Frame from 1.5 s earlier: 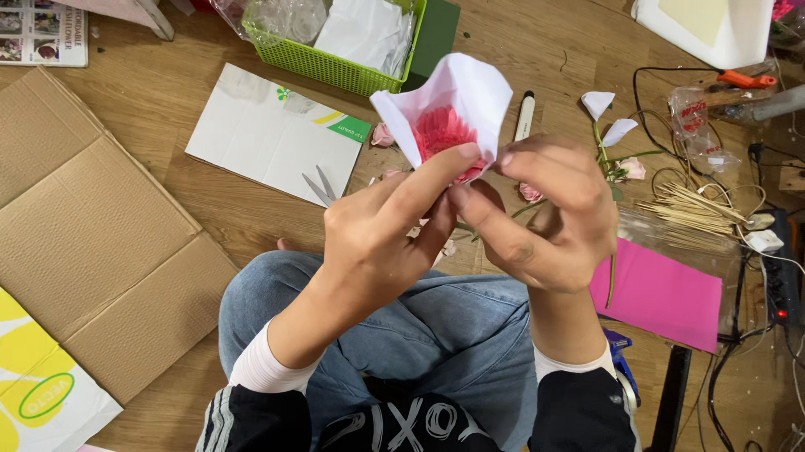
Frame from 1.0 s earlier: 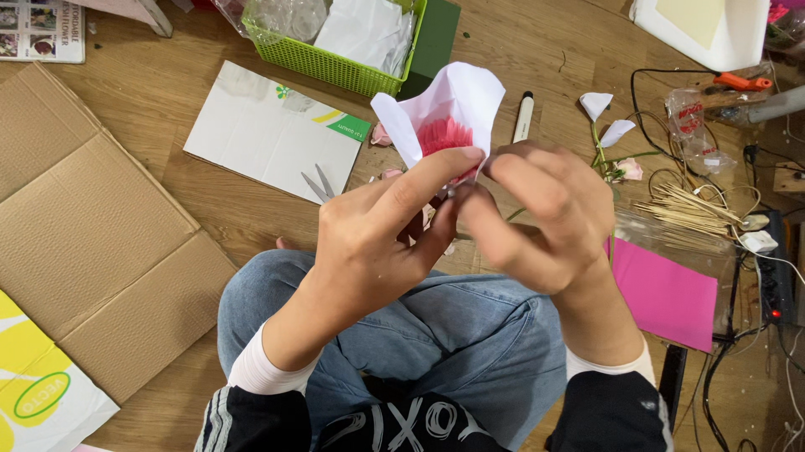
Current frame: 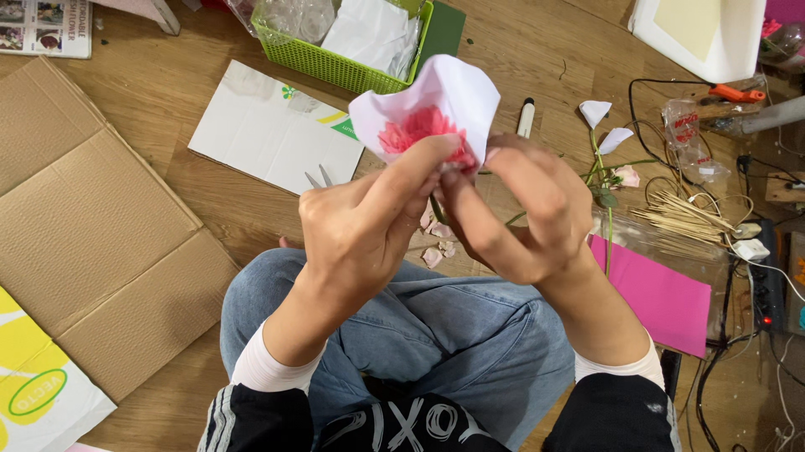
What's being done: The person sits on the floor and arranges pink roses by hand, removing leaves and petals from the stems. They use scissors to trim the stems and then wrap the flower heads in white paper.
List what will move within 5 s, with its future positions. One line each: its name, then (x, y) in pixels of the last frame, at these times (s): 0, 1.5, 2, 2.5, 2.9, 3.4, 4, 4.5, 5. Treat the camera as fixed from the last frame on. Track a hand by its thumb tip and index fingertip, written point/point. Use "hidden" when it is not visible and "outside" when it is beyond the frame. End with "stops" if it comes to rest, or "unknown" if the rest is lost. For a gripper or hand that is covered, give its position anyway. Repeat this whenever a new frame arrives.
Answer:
pink gerbera daisy: (425, 136) (429, 140) (428, 160) (435, 164) (420, 158) (434, 161) (382, 146) (525, 93) (503, 165)
white paper flower wrap: (447, 94) (458, 99) (437, 131) (445, 127) (419, 123) (447, 133) (427, 94) (335, 63) (289, 205)
left hand: (428, 175)/(444, 140) (429, 169)/(415, 170) (421, 168)/(409, 189) (432, 182)/(426, 182) (408, 168)/(399, 176) (376, 142)/(370, 149) (359, 110)/(353, 117) (281, 52)/(282, 56) (380, 145)/(371, 97)
right hand: (451, 176)/(456, 177) (455, 171)/(456, 170) (453, 192)/(454, 188) (460, 195)/(459, 184) (423, 197)/(433, 180) (468, 194)/(476, 198) (433, 187)/(484, 131) (516, 177)/(510, 181) (523, 165)/(513, 167)

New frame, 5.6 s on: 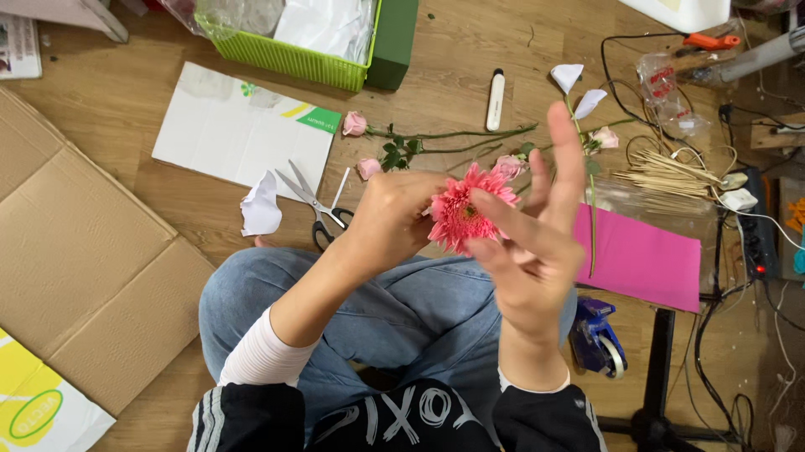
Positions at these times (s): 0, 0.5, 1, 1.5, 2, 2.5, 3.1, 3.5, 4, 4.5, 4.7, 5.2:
pink gerbera daisy: (469, 210) (462, 203) (456, 199) (294, 74) (366, 122) (363, 128) stops
large pink rose: (509, 166) (509, 166) (509, 166) (509, 166) (508, 179) (644, 110) (428, 129) (393, 78) (398, 126) (447, 170) (446, 170) (457, 159)
left hand: (447, 201)/(454, 206) (430, 202)/(453, 192) (424, 202)/(448, 195) (332, 71)/(315, 69) (384, 134)/(371, 127) (414, 126)/(403, 115) (424, 163)/(424, 147) (391, 141)/(386, 119) (383, 156)/(387, 163) (389, 175)/(390, 201) (385, 172)/(397, 191) (398, 167)/(418, 182)
right hand: (483, 227)/(484, 199) (479, 305)/(558, 239) (417, 284)/(453, 186) (582, 142)/(578, 129) (537, 167)/(532, 159) (613, 121)/(613, 121) (427, 185)/(439, 161) (391, 175)/(418, 123) (411, 183)/(424, 157) (434, 241)/(480, 228) (426, 228)/(456, 215) (458, 210)/(461, 203)

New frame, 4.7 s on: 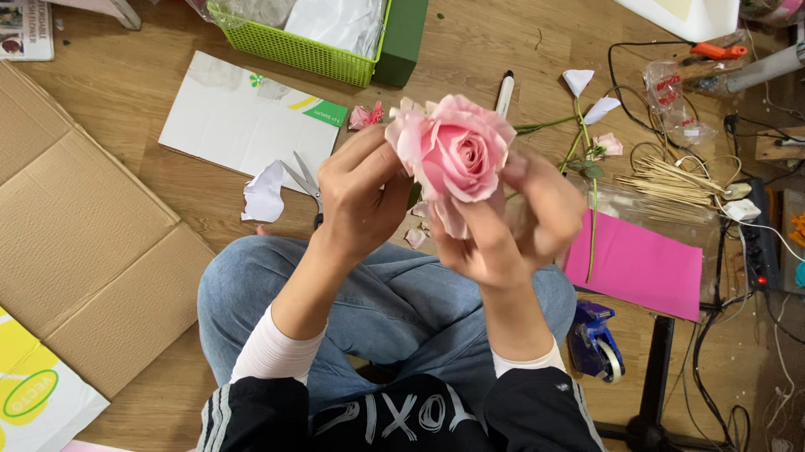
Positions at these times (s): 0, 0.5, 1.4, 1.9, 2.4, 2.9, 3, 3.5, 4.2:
large pink rose: (455, 151) (467, 140) (454, 113) (481, 134) (482, 148) (503, 166) (504, 165) (503, 159) (483, 124)
left hand: (395, 149)/(407, 168) (408, 145)/(428, 161) (411, 145)/(419, 139) (445, 168)/(440, 171) (428, 162)/(430, 176) (443, 165)/(446, 179) (445, 166)/(449, 180) (445, 161)/(450, 172) (440, 151)/(432, 158)
right hand: (435, 202)/(466, 189) (467, 186)/(470, 180) (468, 172)/(477, 157) (479, 178)/(493, 175) (505, 176)/(515, 173) (480, 230)/(500, 205) (479, 216)/(488, 206) (511, 196)/(493, 192) (509, 176)/(531, 151)

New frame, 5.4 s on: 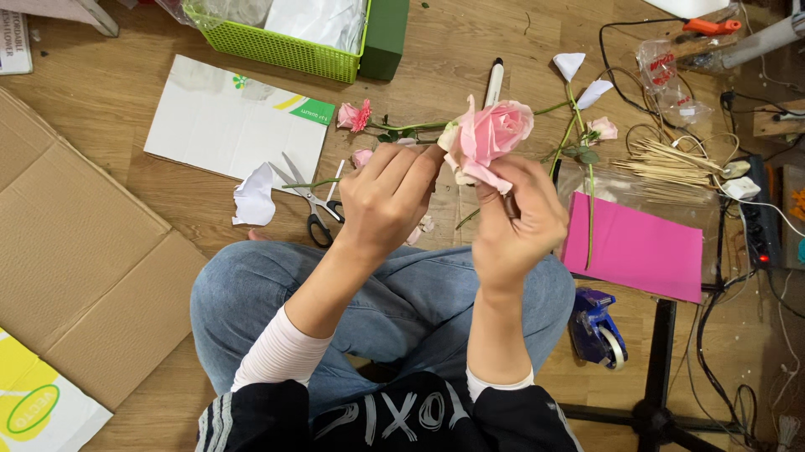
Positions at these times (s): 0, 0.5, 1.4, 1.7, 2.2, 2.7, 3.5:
large pink rose: (491, 136) (445, 114) (445, 93) (435, 98) (439, 108) (445, 104) (445, 103)
left hand: (429, 150)/(438, 154) (401, 141)/(402, 140) (419, 134)/(411, 140) (419, 143)/(400, 153) (436, 154)/(415, 160) (433, 153)/(418, 168) (429, 147)/(412, 160)
right hand: (473, 164)/(476, 165) (487, 161)/(495, 149) (451, 142)/(451, 133) (500, 138)/(495, 132) (431, 157)/(442, 156) (439, 149)/(454, 148) (448, 151)/(460, 140)

